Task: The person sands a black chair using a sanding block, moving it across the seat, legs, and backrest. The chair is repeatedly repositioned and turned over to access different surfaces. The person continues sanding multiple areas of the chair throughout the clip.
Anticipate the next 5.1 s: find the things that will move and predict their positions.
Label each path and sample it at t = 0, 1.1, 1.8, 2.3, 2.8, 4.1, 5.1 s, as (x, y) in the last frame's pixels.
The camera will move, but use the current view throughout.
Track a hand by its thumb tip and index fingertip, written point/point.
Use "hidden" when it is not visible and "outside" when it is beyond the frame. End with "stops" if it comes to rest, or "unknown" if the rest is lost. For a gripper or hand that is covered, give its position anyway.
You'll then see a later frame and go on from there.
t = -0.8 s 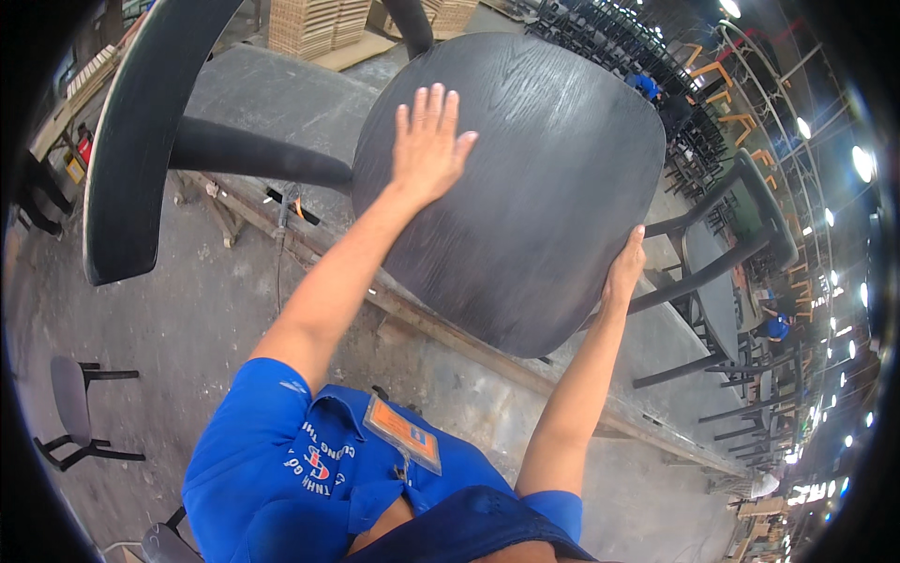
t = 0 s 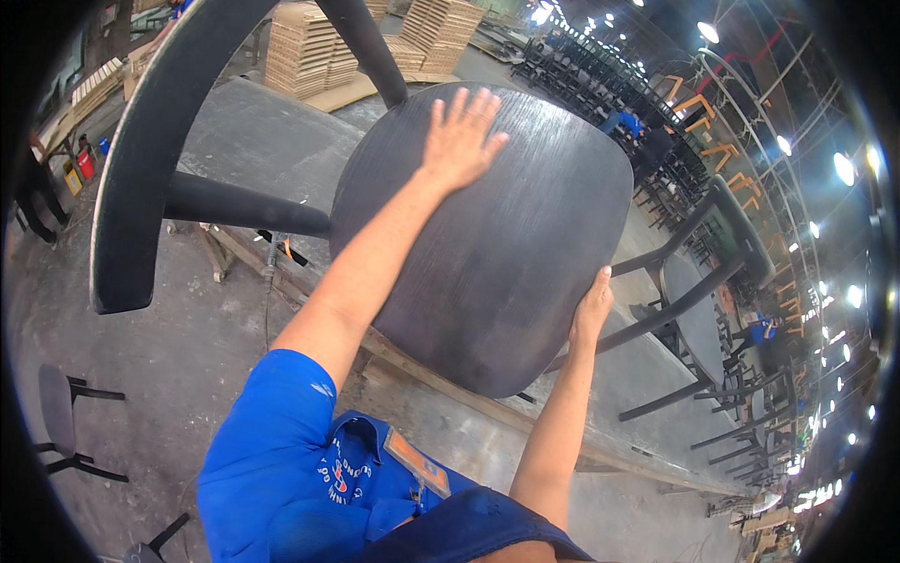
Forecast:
black wooden chair: (475, 236) (472, 210) (452, 182) (446, 174) (449, 160) (441, 142) (386, 131)
left hand: (506, 137)/(495, 98) (500, 182)/(499, 144) (231, 86)/(226, 43) outside outside (347, 72)/(347, 63) (187, 132)/(180, 138)
right hand: (609, 270)/(581, 269) (603, 239)/(577, 239) (553, 196)/(543, 196) (544, 191)/(533, 191) (542, 167)/(534, 174) (525, 134)/(520, 145) (505, 79)/(516, 87)

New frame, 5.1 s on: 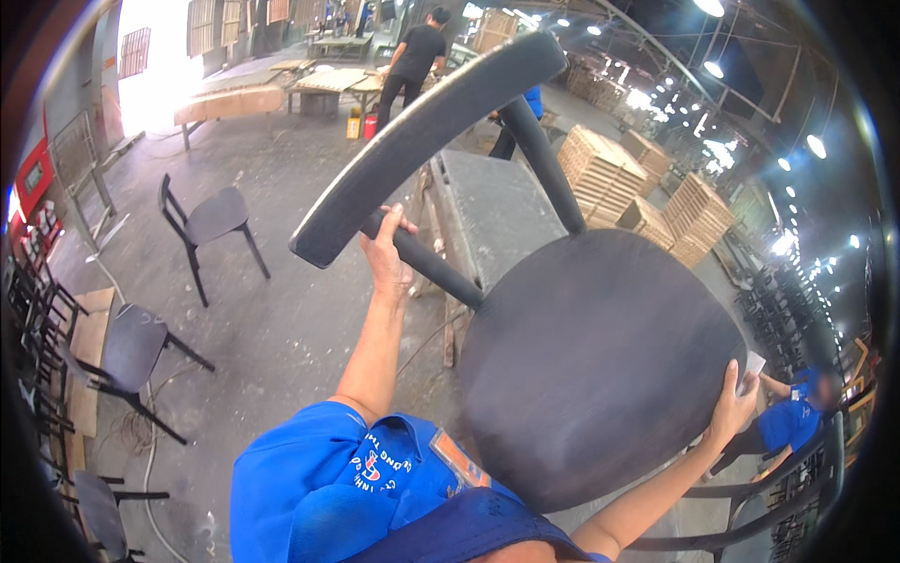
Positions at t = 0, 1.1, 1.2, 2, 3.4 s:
black wooden chair: (591, 359) (314, 497) (298, 496) (149, 554) outside
small white sanding block: (754, 367) hidden hidden (99, 403) (159, 514)
left hand: (396, 209)/(388, 209) outside unknown
right hand: (738, 361)/(742, 372) (568, 464)/(562, 434) (547, 445)/(541, 417) (98, 415)/(112, 416) (168, 524)/(166, 523)

